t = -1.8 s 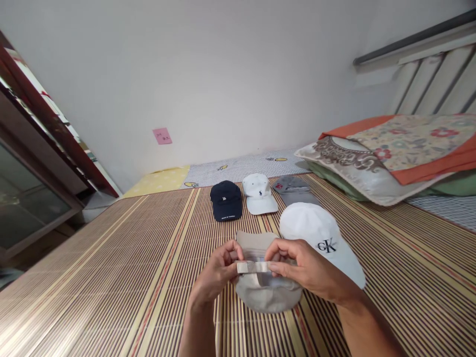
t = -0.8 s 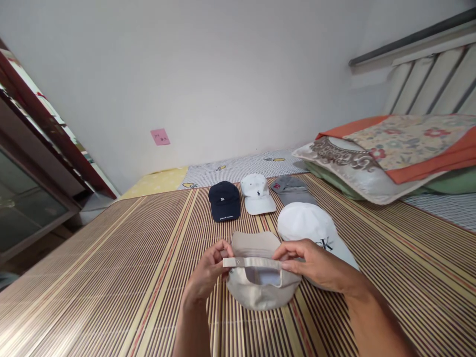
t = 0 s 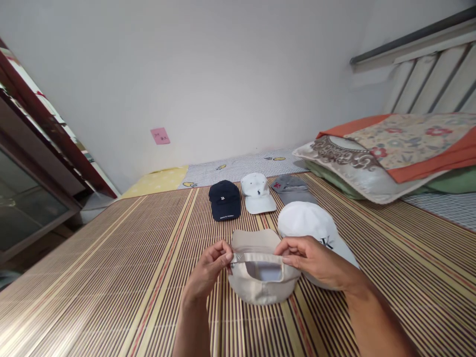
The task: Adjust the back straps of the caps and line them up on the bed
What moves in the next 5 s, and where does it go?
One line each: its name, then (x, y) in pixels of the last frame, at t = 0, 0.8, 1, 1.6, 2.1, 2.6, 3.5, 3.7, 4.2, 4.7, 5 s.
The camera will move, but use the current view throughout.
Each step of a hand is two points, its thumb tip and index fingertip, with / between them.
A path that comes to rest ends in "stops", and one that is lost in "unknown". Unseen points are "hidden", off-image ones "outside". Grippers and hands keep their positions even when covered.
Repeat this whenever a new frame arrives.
left hand: (233, 252)/(230, 260) (237, 252)/(232, 256) (235, 250)/(235, 253) (237, 253)/(236, 251) (240, 262)/(241, 251) (241, 262)/(240, 248) (238, 255)/(240, 249) (237, 253)/(239, 248) (235, 247)/(237, 247) (237, 252)/(240, 259) (238, 253)/(234, 265)

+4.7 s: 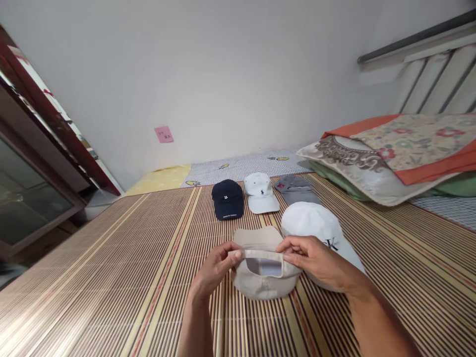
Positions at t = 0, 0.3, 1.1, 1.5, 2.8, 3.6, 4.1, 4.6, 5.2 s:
left hand: (242, 251)/(244, 258) (242, 252)/(238, 264) (236, 250)/(232, 262) (240, 254)/(236, 263) (235, 254)/(234, 263) (235, 255)/(237, 261) (235, 255)/(237, 262) (240, 259)/(242, 258) (244, 263)/(242, 255)
right hand: (280, 256)/(276, 258) (281, 256)/(277, 259) (286, 260)/(273, 249) (280, 249)/(277, 252) (283, 256)/(286, 262) (280, 252)/(281, 259) (278, 253)/(277, 258) (269, 254)/(269, 260) (268, 255)/(268, 261)

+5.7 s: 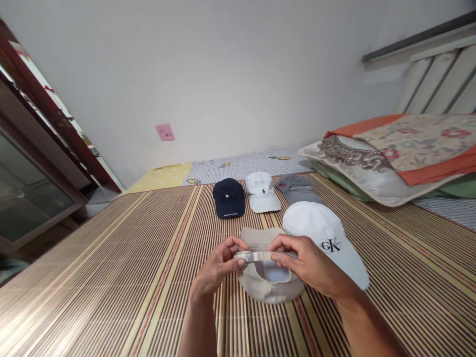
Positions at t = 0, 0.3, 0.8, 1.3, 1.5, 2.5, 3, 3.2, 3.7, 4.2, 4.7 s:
beige baseball cap: (269, 267) (270, 267) (270, 267) (269, 267) (269, 267) (270, 267) (268, 267) (266, 266) (261, 264) (258, 265) (257, 267)
left hand: (247, 261)/(246, 251) (248, 263)/(247, 252) (245, 255)/(239, 256) (244, 249)/(239, 253) (243, 248)/(240, 252) (251, 260)/(247, 262) (244, 254)/(240, 264) (240, 254)/(238, 264) (232, 251)/(229, 261) (228, 254)/(226, 262) (227, 262)/(227, 265)
right hand: (271, 255)/(271, 260) (273, 254)/(273, 260) (273, 254)/(273, 260) (271, 256)/(273, 262) (272, 255)/(274, 261) (271, 257)/(271, 261) (276, 244)/(277, 259) (284, 240)/(281, 252) (295, 259)/(279, 249) (291, 269)/(294, 274) (289, 266)/(291, 273)

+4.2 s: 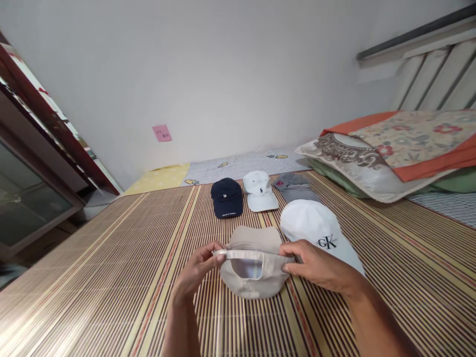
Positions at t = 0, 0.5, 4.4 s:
beige baseball cap: (254, 264) (254, 266) (264, 288)
left hand: (225, 254)/(223, 261) (224, 262)/(224, 265) (220, 242)/(228, 238)
right hand: (287, 267)/(290, 271) (285, 264)/(287, 271) (292, 222)/(261, 231)

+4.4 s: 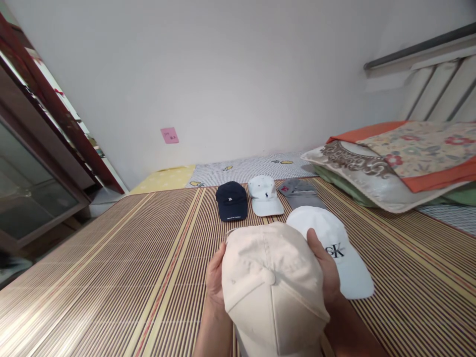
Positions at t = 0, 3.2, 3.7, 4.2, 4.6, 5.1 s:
beige baseball cap: (273, 293) (283, 303) (277, 297) (287, 294) (279, 284) (271, 280)
right hand: (302, 227)/(269, 235) (299, 237)/(283, 231) (295, 232)/(283, 223) (306, 228)/(292, 219) (306, 244)/(293, 221) (294, 232)/(284, 222)

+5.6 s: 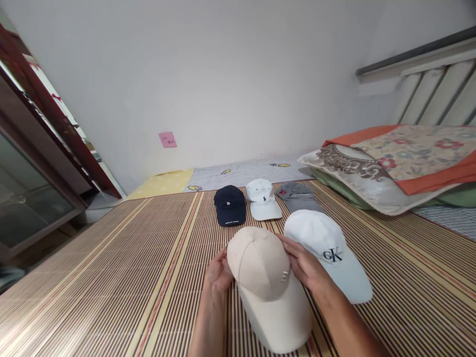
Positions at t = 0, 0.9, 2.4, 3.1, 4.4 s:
beige baseball cap: (267, 285) (262, 277) (261, 268) stops
left hand: (228, 248)/(229, 247) (232, 255)/(230, 244) (233, 252)/(230, 241) (233, 248)/(233, 244) (239, 255)/(237, 244)

